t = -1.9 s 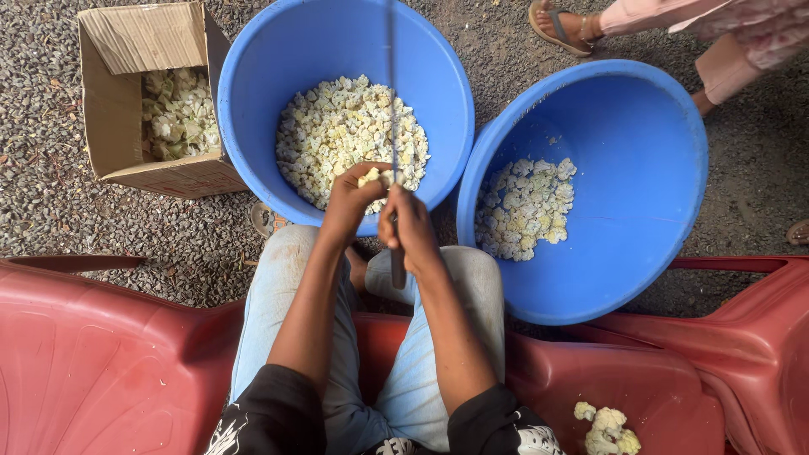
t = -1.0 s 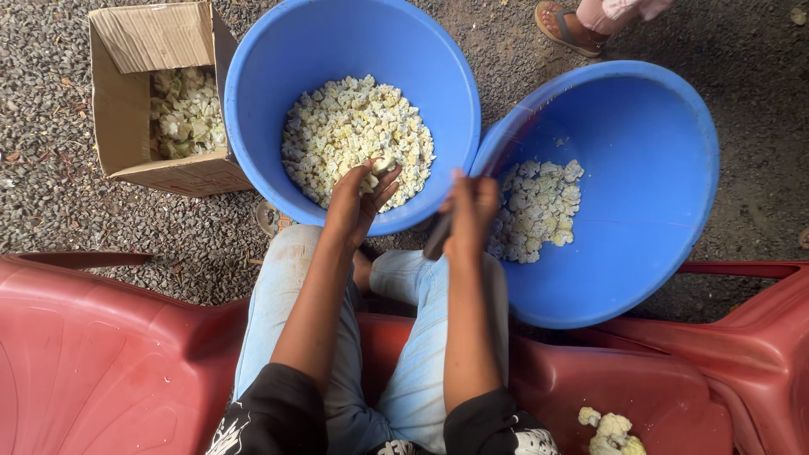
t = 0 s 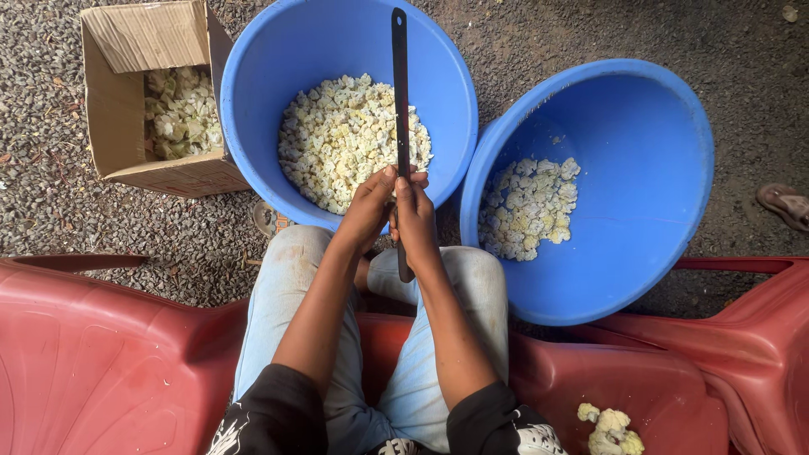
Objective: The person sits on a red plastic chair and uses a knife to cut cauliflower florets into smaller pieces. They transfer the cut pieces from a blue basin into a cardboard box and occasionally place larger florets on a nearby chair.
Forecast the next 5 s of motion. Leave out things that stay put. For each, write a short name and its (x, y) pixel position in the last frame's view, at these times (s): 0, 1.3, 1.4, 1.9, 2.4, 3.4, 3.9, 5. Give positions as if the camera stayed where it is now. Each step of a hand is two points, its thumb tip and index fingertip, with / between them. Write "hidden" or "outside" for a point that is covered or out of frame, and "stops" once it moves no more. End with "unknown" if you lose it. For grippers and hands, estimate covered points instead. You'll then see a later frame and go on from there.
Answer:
long black and red knife: (402, 142) (399, 147) (394, 146) (380, 132) (365, 132) (608, 209) (620, 384) (573, 375)
cauliflower floret: (632, 444) (632, 444) (632, 444) (632, 444) (632, 444) (632, 444) (632, 444) (532, 426)
left hand: (387, 169)/(413, 174) (364, 163)/(392, 151) (366, 170)/(393, 158) (375, 171)/(408, 174) (365, 173)/(388, 175) (357, 158)/(355, 158) (551, 408)/(548, 409) (529, 423)/(544, 396)
right hand: (403, 181)/(391, 196) (388, 196)/(393, 202) (382, 197)/(388, 202) (375, 191)/(382, 189) (371, 189)/(381, 192) (626, 223)/(572, 236) (602, 409)/(599, 405) (567, 404)/(570, 381)

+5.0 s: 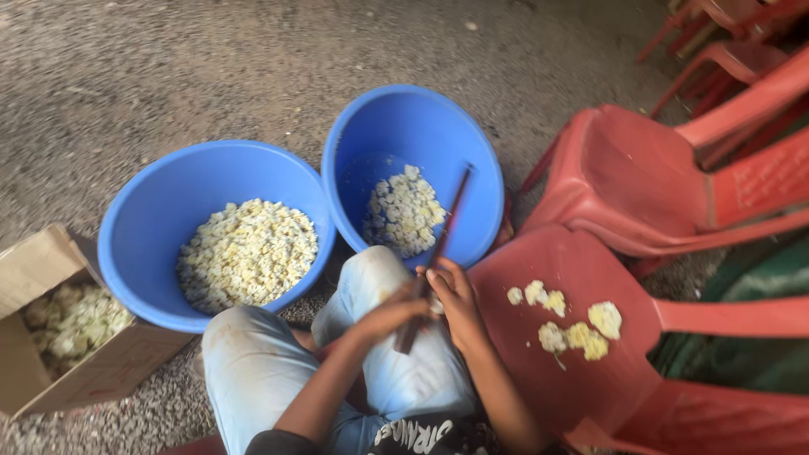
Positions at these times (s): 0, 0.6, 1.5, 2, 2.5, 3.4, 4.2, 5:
long black and red knife: (436, 257) (359, 213) (290, 210) (273, 221) (292, 249) (317, 254) (302, 244) (305, 246)
cauliflower floret: (435, 306) (320, 246) (306, 249) (312, 254) hidden hidden hidden hidden
small white cauliflower piece: hidden hidden hidden (326, 257) (395, 245) (594, 334) (550, 336) (460, 232)
left hand: (431, 305)/(436, 286) (311, 230)/(327, 232) (267, 231)/(315, 225) (266, 238)/(309, 243) (278, 238)/(296, 245) (301, 236)/(319, 246) (289, 227)/(309, 243) (312, 222)/(312, 235)
right hand: (441, 274)/(442, 264) (362, 256)/(366, 249) (307, 256)/(317, 236) (317, 257)/(316, 248) (390, 253)/(386, 253) (587, 345)/(550, 321) (542, 350)/(531, 345) (462, 255)/(439, 230)

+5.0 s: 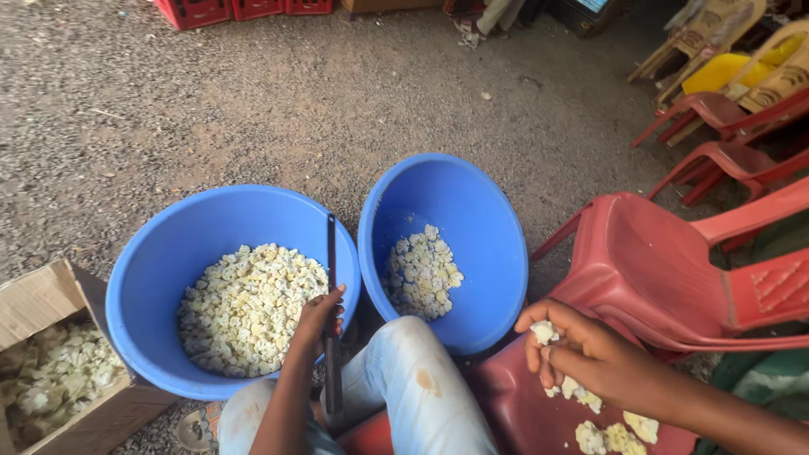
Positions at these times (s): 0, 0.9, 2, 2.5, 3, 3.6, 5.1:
long black and red knife: (332, 316) (302, 300) (292, 292) (287, 293) (310, 308) (285, 299) (315, 283)
left hand: (342, 290)/(339, 302) (299, 282)/(309, 291) (255, 291)/(293, 294) (295, 284)/(300, 289) (290, 288)/(302, 284) (279, 285)/(296, 288) (275, 306)/(282, 292)
right hand: (549, 358)/(518, 328) (320, 345)/(321, 344) (322, 355)/(332, 343) (320, 358)/(329, 337) (320, 358)/(331, 337) (324, 350)/(332, 330) (317, 338)/(321, 339)

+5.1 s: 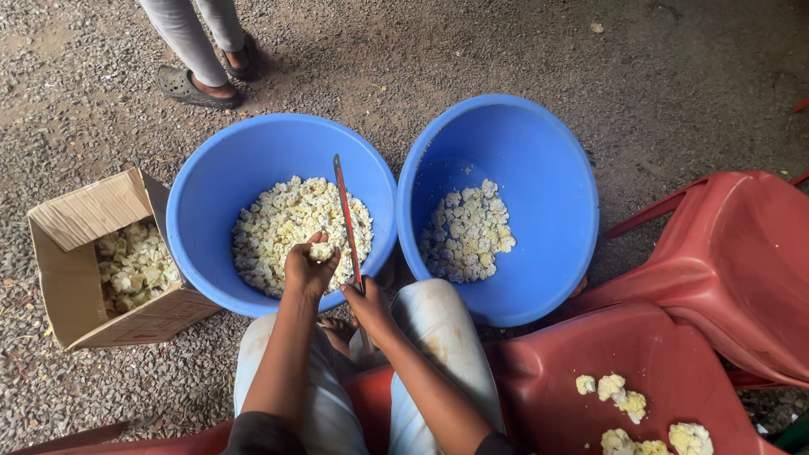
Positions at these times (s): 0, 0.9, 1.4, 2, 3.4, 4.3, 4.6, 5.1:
long black and red knife: (349, 231) (317, 234) (313, 238) (315, 239) (501, 269) (578, 348) (585, 333) (580, 331)
cauliflower floret: (321, 252) (314, 244) (327, 242) (298, 242) hidden hidden hidden hidden
cauliflower floret: (617, 442) (617, 442) (617, 442) (617, 442) (617, 442) (602, 407) (620, 397) (582, 396)
left hand: (309, 245)/(319, 233) (288, 223)/(320, 226) (316, 225)/(324, 224) (268, 216)/(285, 221) (484, 348)/(484, 341) (562, 402)/(564, 392) (561, 399)/(572, 368) (565, 390)/(578, 358)
right hand: (341, 287)/(346, 288) (330, 302)/(341, 300) (337, 298)/(350, 289) (335, 296)/(353, 279) (413, 359)/(453, 293) (584, 397)/(608, 397) (601, 394)/(626, 387) (568, 396)/(587, 382)

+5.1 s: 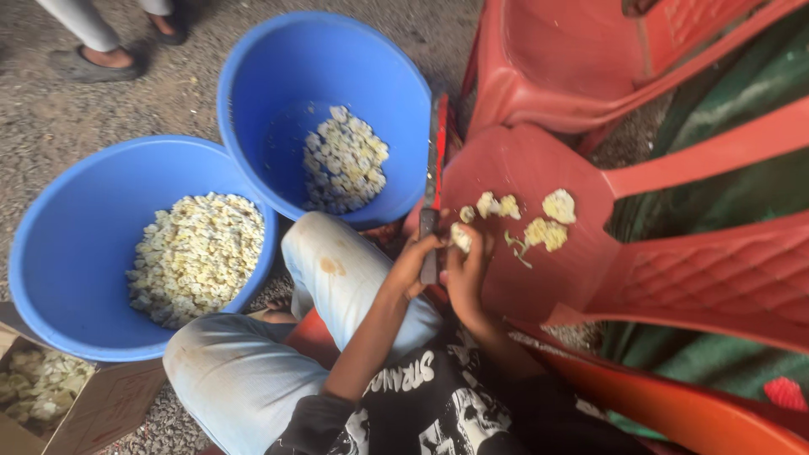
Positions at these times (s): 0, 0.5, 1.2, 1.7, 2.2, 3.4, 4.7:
long black and red knife: (434, 187) (335, 192) (272, 230) (271, 234) (268, 228) (240, 240) (313, 236)
cauliflower floret: (461, 236) (370, 250) (239, 270) (267, 260) (266, 262) (263, 271) (269, 254)
left hand: (443, 239)/(449, 210) (350, 268)/(354, 247) (215, 255)/(246, 247) (245, 250)/(271, 247) (247, 254)/(267, 249) (239, 252)/(266, 251) (250, 245)/(268, 240)
right hand: (456, 244)/(461, 223) (335, 238)/(336, 222) (268, 276)/(281, 274) (264, 273)/(274, 265) (263, 275)/(285, 264) (261, 275)/(265, 268) (337, 219)/(312, 257)

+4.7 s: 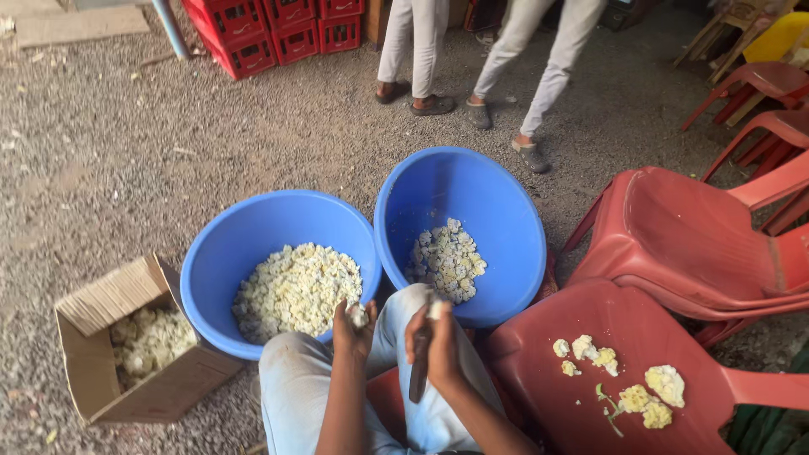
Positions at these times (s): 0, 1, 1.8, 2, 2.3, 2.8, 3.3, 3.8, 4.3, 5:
long black and red knife: (426, 310) (359, 286) (294, 282) (294, 284) (294, 284) (361, 275) (308, 264) (305, 271) (307, 277) (304, 278)
cauliflower floret: (356, 313) (309, 305) (304, 305) (311, 307) (316, 309) (325, 312) (324, 297) (321, 300) (322, 302) (314, 308)
left hand: (341, 300)/(356, 302) (291, 294)/(300, 291) (313, 290)/(316, 291) (312, 295)/(322, 296) (309, 290)/(320, 297) (319, 299)/(323, 297) (311, 285)/(321, 289) (317, 286)/(323, 290) (317, 289)/(324, 291) (316, 290)/(321, 305)
right hand: (451, 304)/(417, 327) (353, 312)/(355, 313) (324, 340)/(333, 300) (320, 341)/(335, 299) (326, 334)/(327, 300) (349, 306)/(352, 293) (338, 319)/(342, 287) (336, 323)/(340, 288) (335, 327)/(340, 292) (337, 321)/(343, 298)

